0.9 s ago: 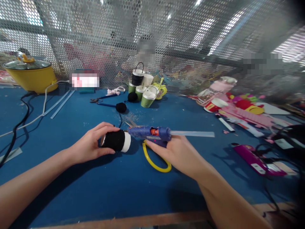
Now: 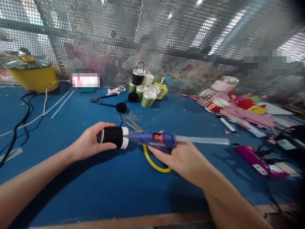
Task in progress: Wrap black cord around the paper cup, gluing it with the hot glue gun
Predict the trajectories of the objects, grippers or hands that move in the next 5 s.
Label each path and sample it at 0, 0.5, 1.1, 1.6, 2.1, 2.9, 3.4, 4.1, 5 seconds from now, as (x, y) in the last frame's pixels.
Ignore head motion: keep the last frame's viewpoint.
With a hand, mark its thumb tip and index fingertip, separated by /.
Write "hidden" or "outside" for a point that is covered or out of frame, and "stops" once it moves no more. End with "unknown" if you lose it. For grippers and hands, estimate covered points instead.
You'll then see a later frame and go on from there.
paper cup wrapped in black cord: (115, 137) (114, 137) (118, 140) (117, 139) (114, 135) (116, 136) (118, 139) (119, 138) (126, 151)
blue hot glue gun: (155, 139) (155, 139) (155, 134) (156, 135) (155, 138) (156, 135) (152, 131) (150, 115) (161, 124)
left hand: (115, 144)/(116, 126) (115, 144)/(115, 126) (116, 149)/(120, 130) (116, 148)/(119, 128) (116, 141)/(114, 126) (117, 145)/(116, 126) (116, 149)/(120, 130) (115, 146)/(121, 130) (119, 158)/(128, 138)
right hand: (153, 144)/(148, 144) (153, 144)/(147, 144) (152, 141)/(154, 146) (151, 141)/(154, 146) (152, 144)/(148, 144) (152, 142)/(149, 143) (149, 138)/(158, 148) (151, 116)/(156, 124) (128, 127)/(128, 129)

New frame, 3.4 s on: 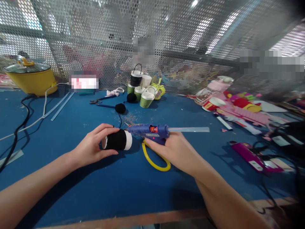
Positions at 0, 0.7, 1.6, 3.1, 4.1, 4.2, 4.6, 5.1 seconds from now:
paper cup wrapped in black cord: (118, 140) (119, 138) (125, 151) (121, 155) (126, 156) (126, 156) (126, 155) (125, 152)
blue hot glue gun: (151, 131) (148, 115) (160, 125) stops
left hand: (116, 150)/(119, 130) (115, 146)/(121, 131) (119, 158)/(127, 138) (121, 162)/(118, 146) (121, 172)/(125, 145) (121, 171)/(126, 145) (121, 169)/(125, 143) (120, 165)/(123, 141)
right hand: (148, 138)/(156, 147) (149, 116)/(155, 124) (127, 127)/(127, 129) (139, 113)/(141, 120) (130, 124)/(133, 130) (130, 124)/(132, 131) (125, 129)/(131, 134) (124, 132)/(129, 135)

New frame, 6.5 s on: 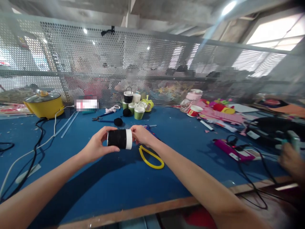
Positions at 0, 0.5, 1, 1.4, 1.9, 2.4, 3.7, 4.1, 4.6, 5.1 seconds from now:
paper cup wrapped in black cord: (119, 139) (118, 143) (118, 147) (119, 148) (118, 150) (119, 152) (115, 145) stops
blue hot glue gun: (148, 129) (148, 129) (143, 129) (143, 125) (142, 122) (142, 125) (141, 134) (141, 135) stops
left hand: (119, 149)/(116, 131) (117, 148)/(115, 138) (119, 153)/(116, 140) (119, 154)/(117, 137) (119, 158)/(120, 137) (118, 163)/(122, 142) (114, 153)/(117, 138) stops
right hand: (126, 133)/(130, 135) (125, 140)/(128, 145) (144, 131)/(146, 132) (145, 130)/(147, 126) (139, 133)/(138, 134) (137, 135)/(137, 137) (139, 141)/(151, 148) (140, 142)/(154, 149) stops

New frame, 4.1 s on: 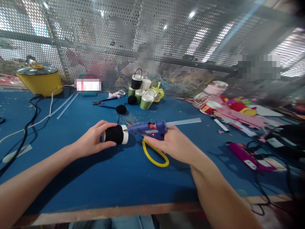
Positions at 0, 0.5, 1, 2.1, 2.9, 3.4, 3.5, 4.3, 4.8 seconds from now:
left hand: (115, 142)/(118, 126) (115, 142)/(118, 127) (115, 143)/(118, 127) (114, 146)/(121, 130) (113, 147)/(121, 132) (114, 146)/(121, 131) (114, 145)/(120, 130) (114, 146)/(120, 130) (114, 147)/(121, 132)
right hand: (146, 136)/(162, 146) (146, 137)/(162, 145) (147, 137)/(163, 146) (147, 136)/(162, 144) (148, 137)/(165, 146) (148, 137)/(162, 146) (148, 138)/(161, 146) (147, 137)/(156, 144) (146, 135)/(155, 143)

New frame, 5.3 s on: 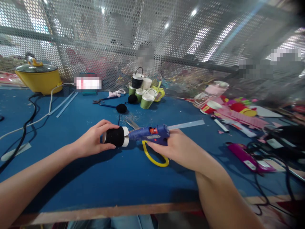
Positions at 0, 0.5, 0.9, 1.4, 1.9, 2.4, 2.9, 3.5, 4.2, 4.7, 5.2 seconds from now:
paper cup wrapped in black cord: (116, 136) (118, 138) (117, 137) (116, 131) (122, 146) (121, 146) (123, 148) (125, 148) (125, 147) (126, 147) (124, 138)
blue hot glue gun: (151, 133) (149, 127) (150, 120) (146, 117) (155, 123) stops
left hand: (115, 145)/(120, 128) (115, 146)/(121, 131) (115, 145)/(121, 129) (114, 136)/(117, 122) (117, 152)/(127, 137) (119, 152)/(123, 132) (120, 156)/(124, 137) (119, 158)/(127, 137) (119, 157)/(127, 137) (119, 157)/(128, 137) (118, 148)/(124, 131)
right hand: (148, 141)/(160, 148) (147, 135)/(157, 144) (145, 129)/(154, 134) (148, 117)/(153, 125) (127, 117)/(120, 134) (131, 120)/(133, 124) (132, 119)/(136, 124) (129, 124)/(132, 129) (127, 127)/(134, 132) (126, 129)/(134, 132) (134, 117)/(137, 128)

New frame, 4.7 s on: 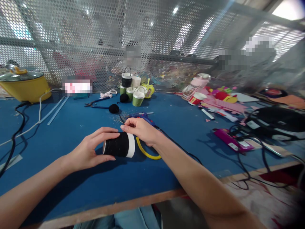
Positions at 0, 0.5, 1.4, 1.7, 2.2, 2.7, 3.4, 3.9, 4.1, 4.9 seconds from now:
paper cup wrapped in black cord: (119, 145) (116, 137) (114, 144) (118, 154) (119, 156) (120, 158) (119, 151) (120, 149) (120, 150) (115, 141)
ball of black cord: (113, 109) (113, 109) (113, 109) (110, 111) (106, 101) stops
left hand: (114, 155)/(120, 135) (112, 147)/(116, 130) (115, 148)/(116, 130) (118, 159)/(122, 131) (120, 161)/(125, 133) (120, 164)/(126, 135) (119, 156)/(122, 130) (119, 159)/(117, 133) (119, 159)/(116, 133) (115, 146)/(116, 132)
right hand: (119, 127)/(127, 130) (125, 115)/(129, 126) (116, 111)/(112, 124) (109, 100)/(108, 111) (106, 90)/(105, 98) unknown

